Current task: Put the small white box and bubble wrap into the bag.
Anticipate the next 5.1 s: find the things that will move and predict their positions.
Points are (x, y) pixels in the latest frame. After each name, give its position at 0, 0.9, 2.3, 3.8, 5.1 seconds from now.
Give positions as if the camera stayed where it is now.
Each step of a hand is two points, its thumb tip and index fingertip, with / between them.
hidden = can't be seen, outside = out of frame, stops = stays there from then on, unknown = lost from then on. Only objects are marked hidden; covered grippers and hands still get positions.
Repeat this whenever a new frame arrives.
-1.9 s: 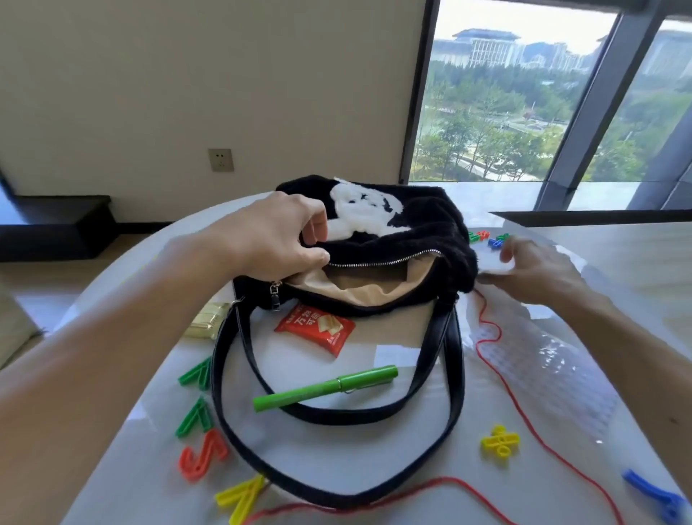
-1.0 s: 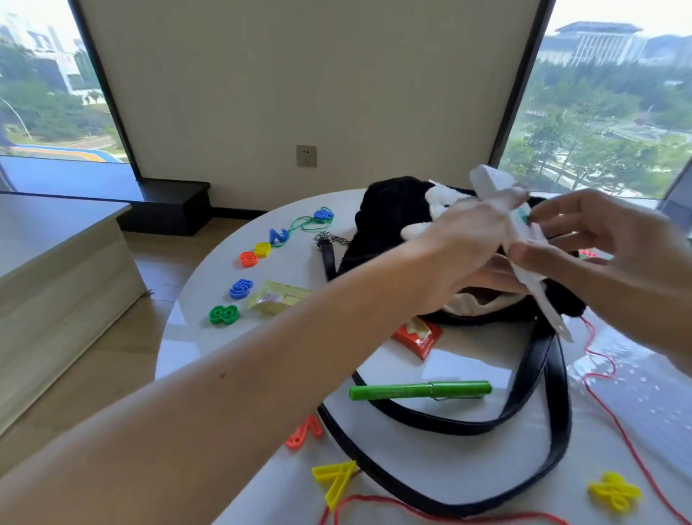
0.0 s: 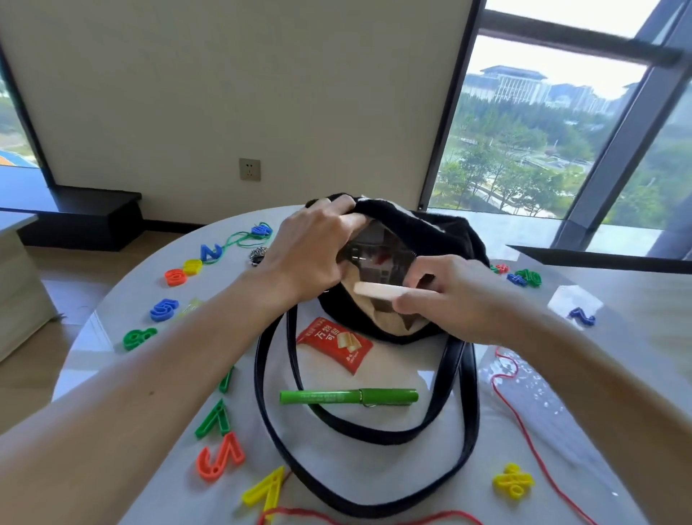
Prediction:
black plush bag with white bear: (400, 254) (394, 247) (413, 150) (377, 228) (394, 214)
flat white box with loop strap: (387, 292) (358, 293) hidden hidden hidden
white rectangular box: hidden hidden (376, 103) (397, 123) (396, 284)
left hand: (345, 258)/(367, 224) (339, 290)/(373, 265) (423, 214)/(417, 222) (332, 300)/(333, 276) (356, 255)/(361, 241)
right hand: (387, 298)/(406, 295) (378, 312)/(375, 307) (431, 160)/(425, 160) (400, 134)/(401, 138) (405, 296)/(415, 318)

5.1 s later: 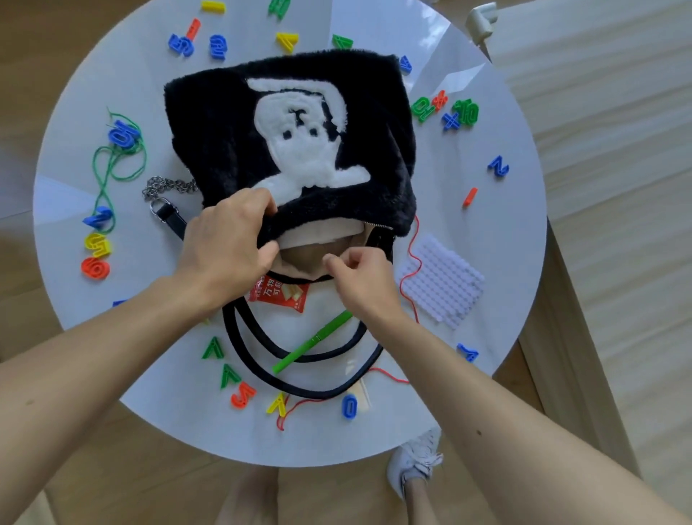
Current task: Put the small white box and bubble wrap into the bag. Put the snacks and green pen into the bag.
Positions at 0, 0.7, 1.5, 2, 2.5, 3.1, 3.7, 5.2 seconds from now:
black plush bag with white bear: (297, 157) (308, 166) (310, 152) (305, 137) (302, 133) (299, 150) stops
bubble wrap sheet: (441, 281) (432, 277) (358, 309) (342, 260) hidden hidden hidden hidden
red snack packet: (278, 292) (278, 292) (278, 292) (278, 292) (278, 292) (286, 292) (306, 308) (351, 239)
pale green snack packet: (177, 308) (177, 308) (177, 308) (177, 308) (177, 308) (177, 308) (177, 308) (364, 237)
green pen: (314, 341) (314, 341) (314, 341) (314, 341) (314, 341) (313, 341) (319, 345) (389, 300)
left hand: (272, 237)/(271, 211) (423, 321)/(419, 300) (300, 199)/(291, 202) (284, 178)/(288, 162) (282, 189)/(292, 170) (276, 329)/(288, 312) (308, 327)/(304, 287) (331, 254)/(337, 226)
right hand: (329, 254)/(340, 280) (451, 278)/(469, 267) (401, 323)/(403, 314) (371, 286)/(376, 276) (311, 201)/(312, 192) (345, 344)/(326, 322) (336, 339)/(330, 334) (390, 309)/(388, 302)

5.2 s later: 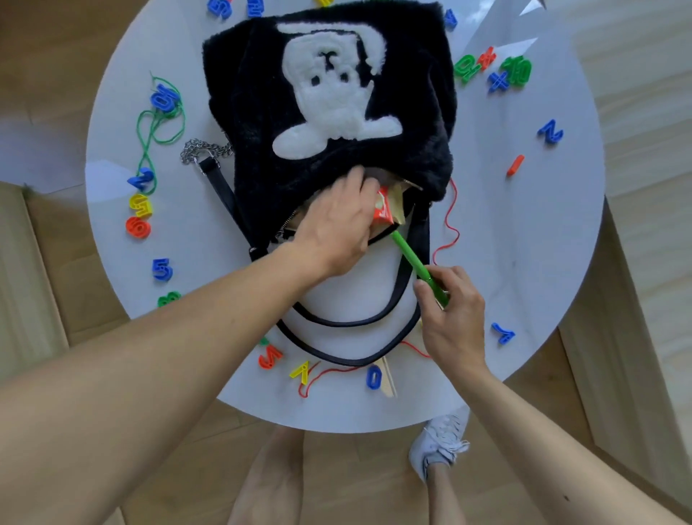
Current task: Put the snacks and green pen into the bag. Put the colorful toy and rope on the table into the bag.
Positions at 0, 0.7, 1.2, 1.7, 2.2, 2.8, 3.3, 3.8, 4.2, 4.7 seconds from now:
black plush bag with white bear: (333, 108) (333, 108) (331, 102) (331, 99) (328, 118) (334, 147) stops
red snack packet: (382, 207) (344, 179) (345, 192) stops
pale green snack packet: (396, 203) (385, 186) hidden hidden hidden hidden hidden hidden hidden hidden
green pen: (419, 267) (447, 277) (377, 232) hidden hidden hidden hidden hidden hidden hidden
red string: (443, 249) (443, 249) (443, 249) (443, 249) (443, 249) (443, 249) (443, 249) (443, 249) (464, 329) (448, 285)
yellow toy number 7: (301, 372) (301, 372) (301, 372) (301, 372) (301, 372) (303, 372) (310, 379) (337, 379) (361, 379) (393, 379)
blue toy number 0: (374, 377) (374, 377) (374, 377) (374, 377) (374, 377) (373, 379) (378, 380) (348, 402) (390, 398) (406, 386)
blue toy number 7: (503, 333) (503, 333) (503, 333) (503, 333) (503, 333) (503, 333) (503, 333) (503, 333) (503, 333) (437, 331)
left hand: (361, 219)/(368, 190) (361, 221)/(368, 223) (281, 184)/(277, 166) (275, 191)/(272, 172) (280, 214)/(279, 198) (332, 397)/(301, 366) (310, 380)/(308, 382) (330, 365)/(350, 389) (391, 351)/(395, 386) (419, 378)/(415, 378)
right hand: (420, 279)/(418, 272) (426, 284)/(420, 279) (388, 269)/(382, 260) (297, 194)/(292, 189) (337, 270)/(315, 241) (361, 396)/(380, 375) (373, 387)/(373, 374) (340, 406)/(338, 401) (491, 340)/(502, 309) (435, 334)/(428, 305)

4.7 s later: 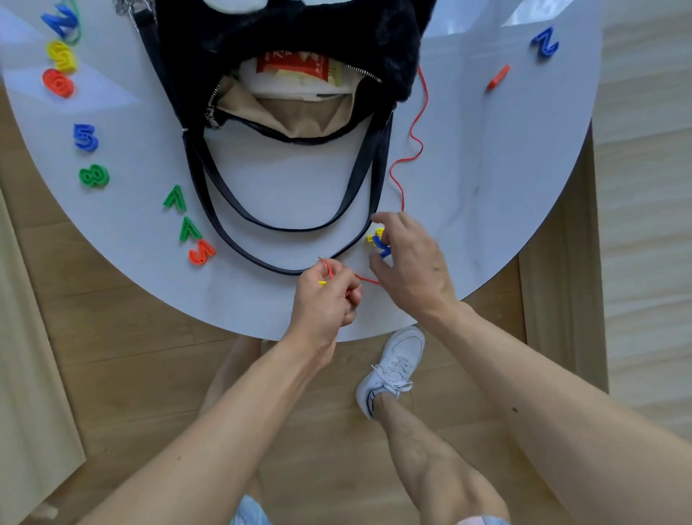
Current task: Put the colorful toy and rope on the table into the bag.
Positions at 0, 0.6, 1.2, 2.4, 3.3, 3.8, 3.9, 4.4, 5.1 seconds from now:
red string: (401, 200) (403, 195) (414, 224) (382, 220) (241, 265) (145, 183) (141, 176) (123, 191) (147, 200)
blue toy number 0: (334, 292) (359, 288) hidden hidden hidden hidden hidden hidden hidden
blue toy number 7: (381, 246) (395, 244) (405, 249) (410, 290) (82, 290) (5, 207) (13, 199) outside (30, 193)
yellow toy division sign: (375, 235) (386, 239) (370, 264) (405, 257) (98, 256) (16, 184) (23, 181) (3, 165) (37, 178)
green V-shaped toy: (175, 199) (175, 199) (175, 199) (175, 199) (175, 199) (175, 199) (175, 199) (175, 199) (161, 209)
left hand: (351, 287)/(343, 282) (353, 254)/(375, 272) (360, 235)/(373, 255) (393, 232)/(425, 270) (85, 198)/(94, 274) outside/(38, 165) outside/(52, 163) (3, 128)/outside (38, 145)/(25, 166)
right hand: (378, 249)/(376, 219) (391, 237)/(389, 230) (391, 255)/(403, 236) (395, 298)/(398, 292) (204, 249)/(201, 283) (8, 200)/outside outside (195, 281)/(157, 200) (186, 221)/(180, 229)

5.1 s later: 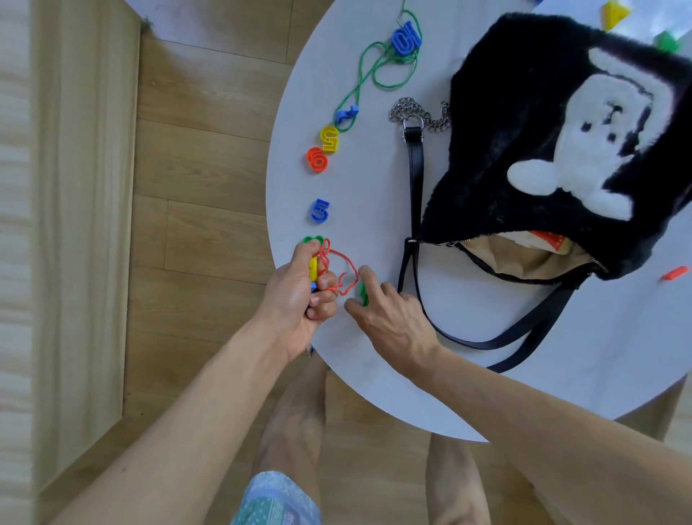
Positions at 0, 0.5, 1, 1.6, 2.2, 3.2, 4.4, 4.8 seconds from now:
black plush bag with white bear: (562, 149) (562, 149) (562, 149) (562, 149) (562, 149) (568, 122) (560, 141) (560, 141)
red string: (338, 268) (343, 273) (341, 271) (380, 268) (495, 264) hidden hidden hidden
blue toy number 7: (314, 287) (322, 294) (314, 290) (406, 316) (506, 324) hidden hidden hidden
yellow toy division sign: (314, 268) (321, 277) (312, 273) (408, 273) hidden hidden hidden hidden
green V-shaped toy: (364, 293) (363, 289) (383, 285) (416, 278) (513, 299) hidden hidden hidden
left hand: (324, 241)/(320, 267) (332, 249)/(325, 276) (320, 248)/(318, 272) (405, 240)/(439, 281) (527, 266)/(544, 292) (621, 177)/(669, 169) (339, 256)/(317, 226) (326, 236)/(308, 191)
right hand: (387, 314)/(372, 314) (382, 307)/(354, 294) (374, 293)/(364, 284) (431, 303)/(407, 272) (569, 290)/(556, 258) outside (427, 187)/(433, 143) (334, 141)/(324, 89)

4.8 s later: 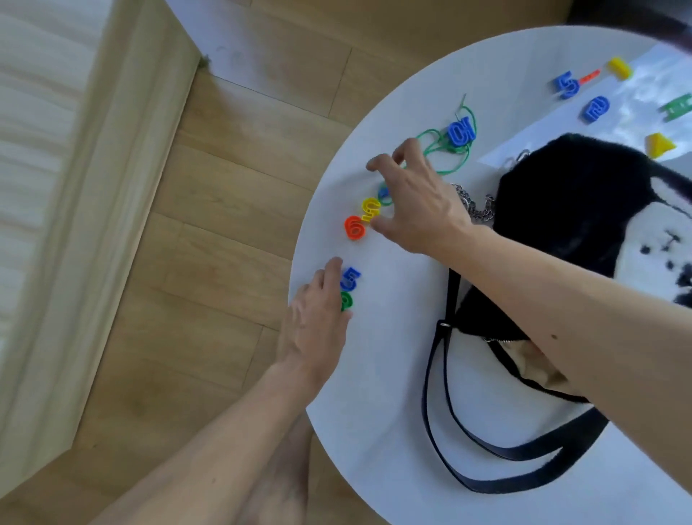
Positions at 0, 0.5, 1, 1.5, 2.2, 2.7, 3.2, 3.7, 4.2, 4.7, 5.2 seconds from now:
green toy number 8: (345, 300) (360, 295) (379, 290) (403, 283) (336, 299) (349, 288) (361, 277) (373, 267) (447, 297) hidden hidden
blue toy number 5: (350, 279) (353, 270) (356, 275) (396, 259) (340, 277) (379, 242) (379, 246) (387, 242) hidden hidden hidden
orange toy number 6: (355, 227) (355, 227) (355, 227) (355, 227) (354, 252) (365, 247) (369, 252) (373, 251) (438, 279) (482, 358) (485, 361)
yellow toy number 5: (371, 209) (375, 214) (380, 232) (382, 270) (319, 294) hidden hidden hidden hidden hidden hidden
blue toy number 2: (384, 193) (385, 201) (385, 210) (388, 255) (330, 286) hidden hidden hidden hidden hidden hidden
blue toy number 10: (461, 132) (461, 132) (461, 132) (461, 132) (461, 132) (461, 132) (456, 124) (431, 152) (464, 286) (486, 410) (500, 399)
green string: (441, 149) (441, 149) (441, 149) (441, 149) (441, 149) (441, 149) (422, 163) (408, 183) (421, 242) (502, 349) (546, 374)
left hand: (349, 307)/(339, 258) (347, 297)/(361, 262) (352, 291)/(366, 270) (389, 229)/(424, 252) (328, 249)/(345, 269) (358, 210)/(385, 226) (366, 214)/(376, 238) (372, 211)/(397, 232) (450, 229)/(512, 266) (530, 392)/(524, 411) (553, 372)/(554, 378)
right hand: (376, 215)/(376, 164) (373, 215)/(367, 213) (376, 231)/(373, 232) (378, 281)/(364, 249) (347, 254)/(350, 242) (361, 253)/(366, 243) (406, 182)/(439, 123) (425, 163)/(422, 154) (460, 307)/(470, 282) (530, 351)/(491, 246) (585, 394)/(560, 384)

